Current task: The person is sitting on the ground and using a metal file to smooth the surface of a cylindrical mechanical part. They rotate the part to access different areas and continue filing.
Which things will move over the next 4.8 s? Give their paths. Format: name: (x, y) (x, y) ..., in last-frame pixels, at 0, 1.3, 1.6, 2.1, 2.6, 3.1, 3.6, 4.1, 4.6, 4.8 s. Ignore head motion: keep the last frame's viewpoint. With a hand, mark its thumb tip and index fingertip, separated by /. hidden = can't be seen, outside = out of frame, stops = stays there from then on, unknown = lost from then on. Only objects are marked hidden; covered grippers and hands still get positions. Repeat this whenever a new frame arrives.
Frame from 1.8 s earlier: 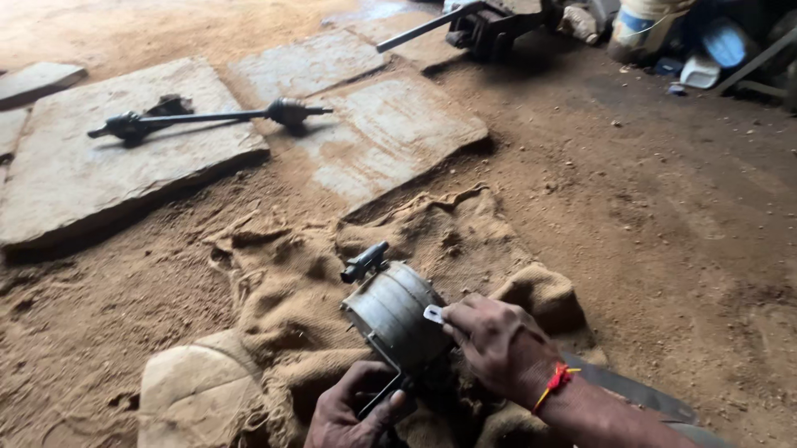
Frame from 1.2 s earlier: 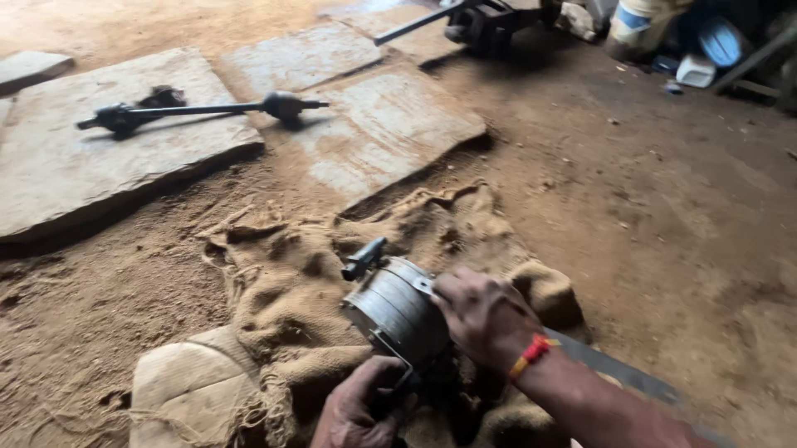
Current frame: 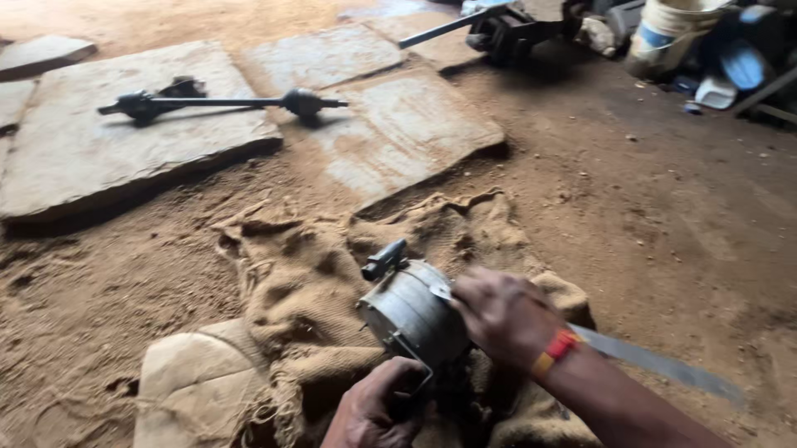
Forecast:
cylindrical metal mechanical part: (413, 314) (413, 320) (410, 325) (417, 323) (418, 328) (442, 333) (468, 332) (459, 339) (449, 335) (451, 339)
long flat metal file blade: (585, 337) (545, 247) (544, 242) (513, 214) (518, 217) (590, 270) (635, 349) (636, 325) (605, 361) (613, 376)
left hand: (428, 404)/(422, 370) (436, 407)/(433, 375) (439, 410)/(436, 366) (438, 421)/(442, 359) (451, 427)/(450, 359) (500, 425)/(505, 388) (512, 437)/(519, 412) (511, 441)/(520, 411) (495, 435)/(504, 399) (506, 436)/(510, 402)
right hand: (452, 299)/(459, 296) (436, 274)/(434, 267) (423, 275)/(419, 270) (405, 280)/(413, 275) (409, 284)/(409, 277) (452, 300)/(428, 292) (508, 327)/(475, 299) (493, 331)/(493, 328) (473, 345)/(445, 311) (522, 348)/(494, 317)

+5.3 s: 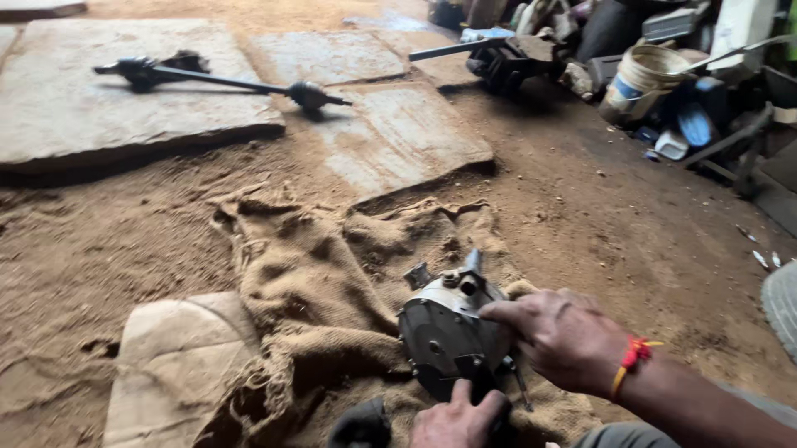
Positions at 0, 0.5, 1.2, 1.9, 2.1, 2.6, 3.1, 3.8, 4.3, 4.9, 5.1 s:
cylindrical metal mechanical part: (455, 332) (465, 333) (451, 334) (460, 332) (455, 333) (461, 324) (443, 317) (458, 298) (459, 292) (461, 291) (454, 288)
long flat metal file blade: (648, 365) (618, 355) (615, 355) (628, 372) (613, 346) (573, 349) (555, 331) (551, 290) (561, 277) (633, 289) (610, 265)
left hand: (489, 431)/(500, 403) (502, 438)/(509, 413) (494, 436)/(502, 406) (482, 427)/(496, 400) (488, 433)/(499, 403) (485, 418)/(494, 391) (509, 419)/(495, 362) (439, 324)/(369, 270) (443, 317)/(419, 303) (447, 326)/(428, 306) (445, 318)/(427, 305)
right hand: (506, 333)/(481, 312) (514, 329)/(490, 316) (505, 327)/(476, 309) (511, 341)/(480, 314) (503, 319)/(482, 311) (491, 302)/(496, 271) (466, 338)/(461, 281) (490, 274)/(470, 253) (496, 268)/(484, 249) (522, 266)/(527, 252) (512, 245)/(507, 245)

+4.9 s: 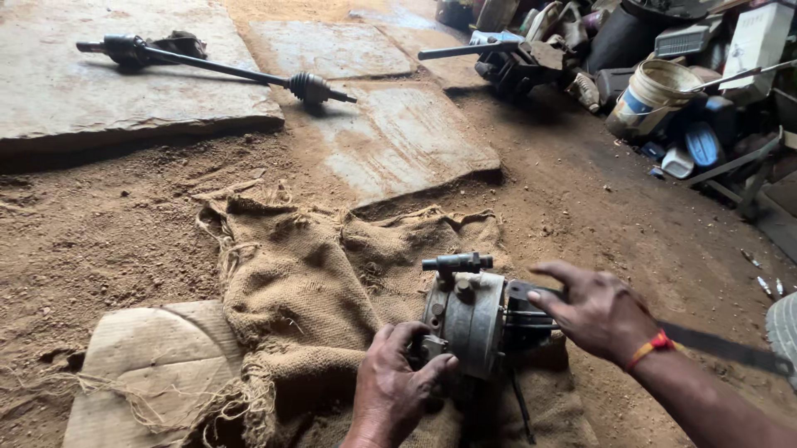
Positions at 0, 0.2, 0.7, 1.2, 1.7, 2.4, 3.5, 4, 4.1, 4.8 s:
long flat metal file blade: (660, 330) (635, 301) (643, 301) (627, 295) (642, 330) (622, 308) (653, 334) (627, 300) (645, 333) (638, 326)
right hand: (534, 295)/(538, 277) (524, 270)/(518, 269) (509, 281)/(510, 282) (507, 286)/(508, 284) (497, 303)/(498, 292) (490, 281)/(502, 264) (513, 301)/(514, 285) (508, 282)/(522, 280) (503, 299)/(510, 285) (498, 299)/(503, 290)

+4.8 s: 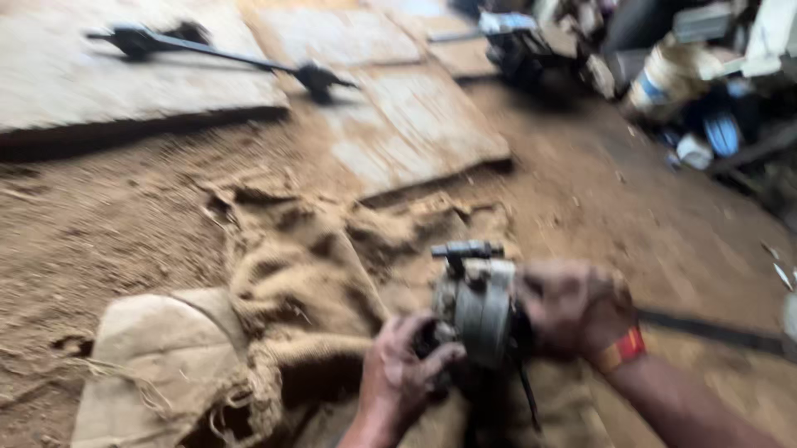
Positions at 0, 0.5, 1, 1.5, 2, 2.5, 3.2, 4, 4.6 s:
long flat metal file blade: (649, 317) (655, 331) (645, 332) (637, 308) (644, 348) (646, 296) (638, 305) (646, 303) (654, 309)
right hand: (504, 290)/(509, 280) (517, 299)/(518, 285) (504, 296)/(504, 282) (503, 287)/(517, 284) (498, 314)/(498, 296) (527, 281)/(535, 272) (510, 263)/(511, 253) (510, 267)/(515, 251) (515, 278)/(511, 267)

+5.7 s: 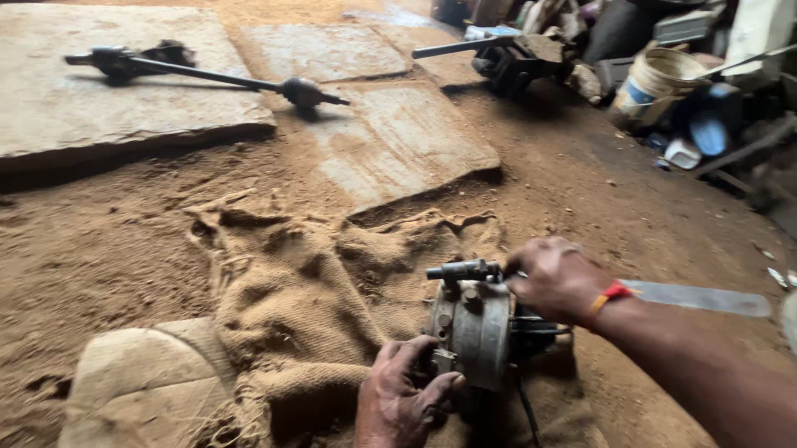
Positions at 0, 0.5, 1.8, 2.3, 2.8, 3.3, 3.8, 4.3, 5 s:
long flat metal file blade: (635, 290) (625, 308) (625, 323) (630, 307) (621, 313) (641, 313) (618, 297) (637, 297) (633, 312)
right hand: (505, 280)/(497, 272) (503, 278)/(496, 266) (506, 290)/(501, 275) (506, 295)/(502, 279) (514, 292)/(509, 282) (507, 291)/(503, 288) (516, 283)/(511, 271) (502, 280)/(498, 268) (515, 290)/(523, 277)

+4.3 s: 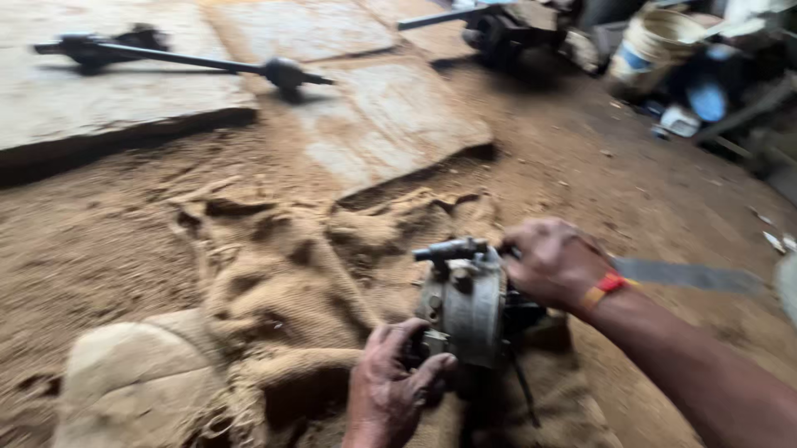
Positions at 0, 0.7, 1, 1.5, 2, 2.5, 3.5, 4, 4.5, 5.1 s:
long flat metal file blade: (629, 269) (625, 284) (645, 296) (655, 333) (641, 326) (641, 358) (581, 317) (585, 308) (569, 226) (525, 204)
right hand: (492, 257)/(487, 245) (506, 267)/(514, 254) (514, 277)/(518, 259) (520, 296)/(516, 273) (517, 287)/(518, 274) (508, 311)/(505, 288) (474, 290)/(459, 270) (475, 284)/(454, 264) (562, 212)/(575, 198) (478, 281)/(487, 266)

